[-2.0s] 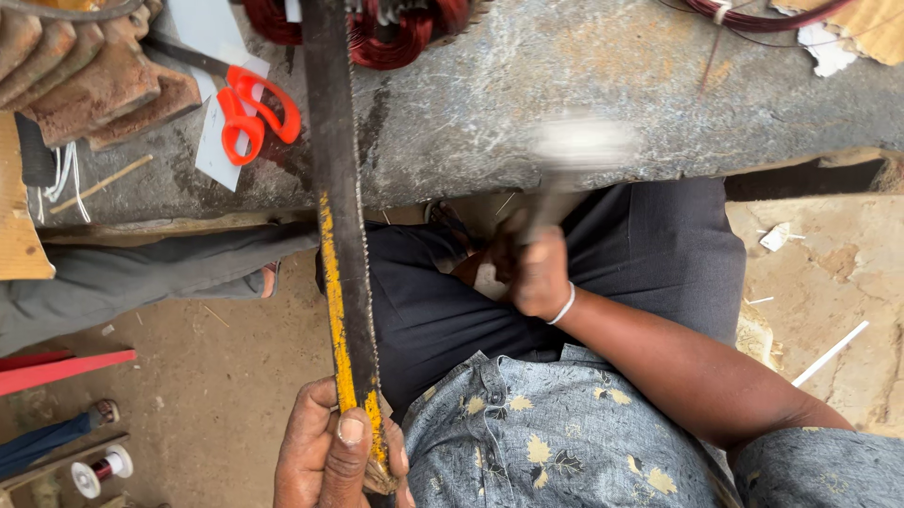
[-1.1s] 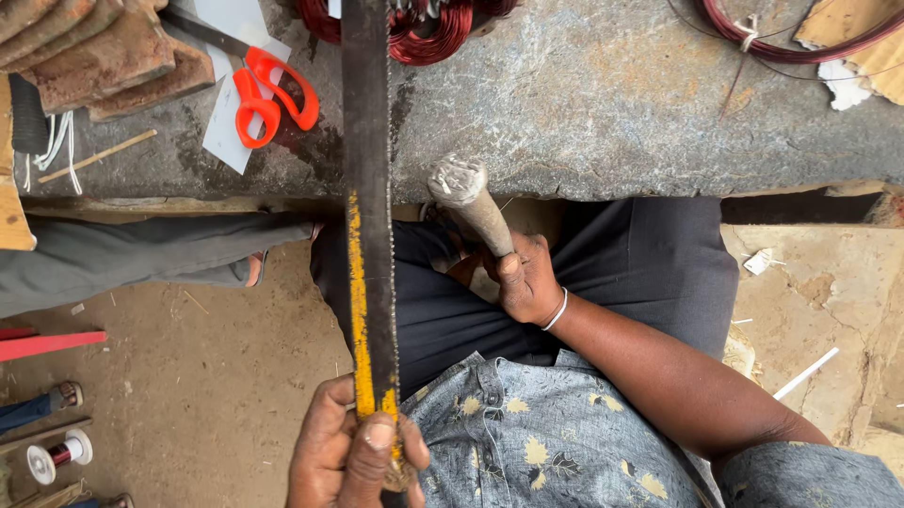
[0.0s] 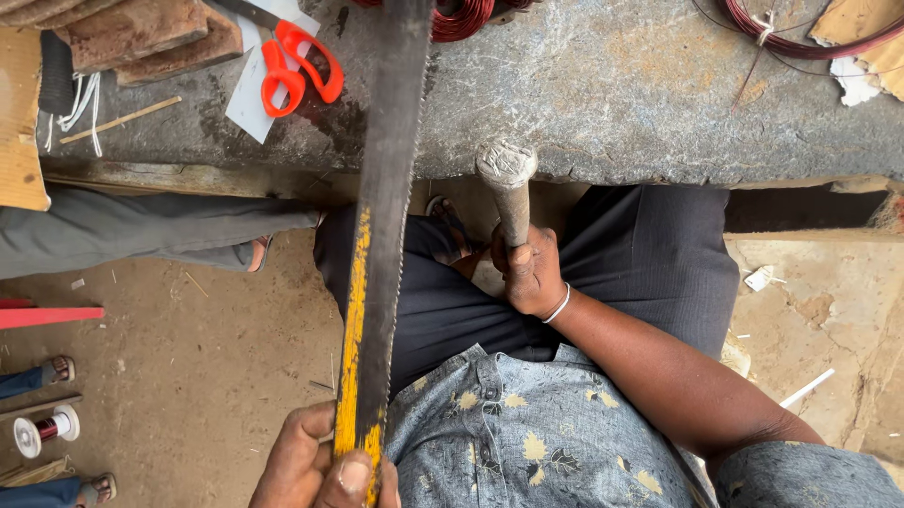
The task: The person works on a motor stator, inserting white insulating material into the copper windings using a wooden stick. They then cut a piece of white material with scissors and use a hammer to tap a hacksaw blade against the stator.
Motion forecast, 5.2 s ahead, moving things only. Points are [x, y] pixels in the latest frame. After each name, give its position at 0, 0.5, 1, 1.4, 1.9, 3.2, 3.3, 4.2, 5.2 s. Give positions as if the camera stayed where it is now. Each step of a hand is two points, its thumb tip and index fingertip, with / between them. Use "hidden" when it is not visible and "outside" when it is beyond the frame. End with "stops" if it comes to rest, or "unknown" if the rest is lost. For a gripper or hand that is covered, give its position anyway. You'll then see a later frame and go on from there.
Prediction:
hacksaw blade with yellow paint: [381, 226] [360, 226] [360, 223] [356, 223] [353, 225] [391, 290] [371, 243] outside outside
metal-handled hammer: [513, 207] [509, 205] [509, 205] [588, 205] [530, 175] [588, 213] [562, 200] outside outside
small finned motor stator with copper windings: [455, 14] [455, 14] [455, 14] [455, 14] [455, 14] [455, 14] [455, 14] [455, 14] outside
left hand: [356, 447]/[358, 415] [337, 456]/[335, 421] [335, 459]/[335, 424] [325, 451]/[329, 417] [322, 442]/[337, 413] [334, 432]/[335, 408] [327, 411]/[331, 386] [270, 85]/[231, 20] outside
right hand: [519, 255]/[500, 256] [520, 256]/[500, 256] [521, 256]/[499, 259] [532, 243]/[506, 248] [530, 241]/[510, 255] [544, 249]/[524, 247] [521, 245]/[506, 245] outside [412, 11]/outside

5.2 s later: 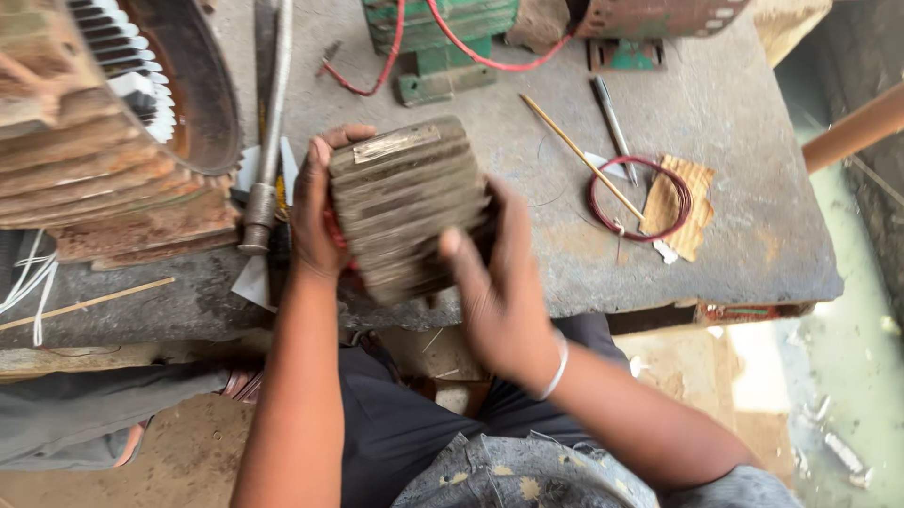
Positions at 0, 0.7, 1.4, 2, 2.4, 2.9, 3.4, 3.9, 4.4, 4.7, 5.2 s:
small finned motor stator with copper windings: [407, 209] [351, 235] [321, 254] [315, 255] [342, 253] [353, 243] [352, 246] [391, 233] [479, 211] [509, 191] [527, 185]
folded white insulation strip: hidden hidden hidden hidden hidden hidden hidden [243, 208] [223, 275] stops
left hand: [312, 140]/[369, 130] [231, 198]/[255, 198] [244, 224]/[258, 229] [253, 240]/[260, 243] [253, 232]/[256, 233] [335, 230]/[333, 230] [336, 236]/[331, 236] [218, 236]/[209, 233] [191, 308]/[191, 286] [251, 275]/[243, 239] [421, 171]/[402, 130]
right hand: [451, 229]/[474, 173] [448, 208]/[429, 133] [423, 212]/[426, 142] [420, 205]/[424, 143] [425, 209]/[430, 145] [422, 210]/[425, 146] [422, 212]/[427, 143] [456, 212]/[438, 146] [488, 198]/[479, 144] [512, 159]/[508, 125] [551, 144]/[552, 111]

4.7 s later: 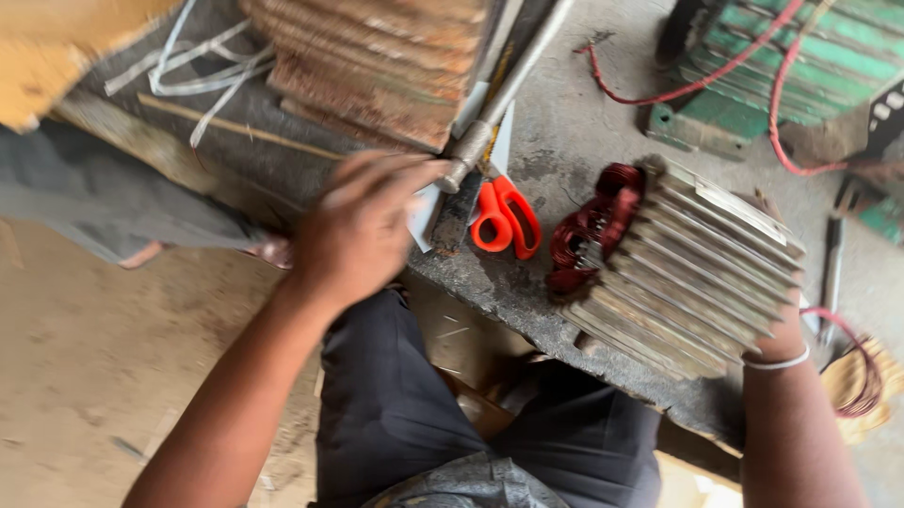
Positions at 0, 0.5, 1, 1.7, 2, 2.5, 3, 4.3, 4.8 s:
small finned motor stator with copper windings: [678, 268] [690, 272] [673, 284] [735, 269] [726, 278] [724, 274] [722, 268] [703, 269] [698, 271]
left hand: [412, 200]/[436, 164] [645, 208]/[653, 158] [673, 300]/[673, 257] [785, 208]/[817, 211] [772, 225]/[771, 205] [760, 218]/[738, 217] [769, 207]/[753, 195] [758, 210]/[741, 196] [731, 242]/[700, 232]
right hand: [709, 243]/[720, 208] [759, 253]/[772, 221] [789, 265]/[809, 234] [801, 279]/[828, 244] [805, 282]/[833, 249] [795, 283]/[825, 249] [794, 281]/[824, 244] [788, 261]/[818, 226] [786, 262]/[817, 227]

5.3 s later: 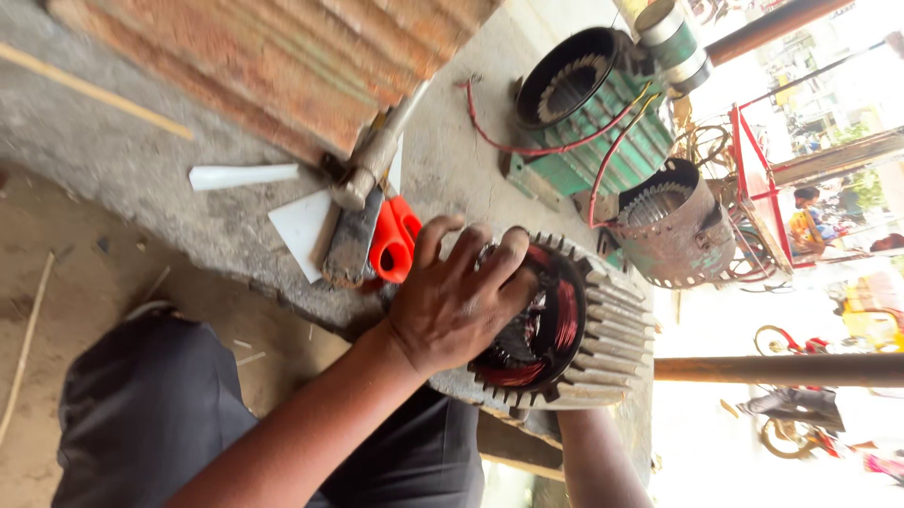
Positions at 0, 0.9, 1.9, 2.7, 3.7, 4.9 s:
small finned motor stator with copper windings: [565, 322] [558, 319] [558, 317] [566, 322] [581, 289] [498, 278]
left hand: [523, 290]/[518, 278] [536, 297]/[525, 276] [537, 275]/[518, 269] [546, 432]/[540, 346] [607, 230]/[572, 190] [543, 183]/[499, 153]
right hand: [544, 279]/[560, 255] [546, 278]/[563, 254] [555, 279]/[572, 255] [650, 393]/[603, 331] [609, 331]/[566, 304] [509, 320]/[521, 296]

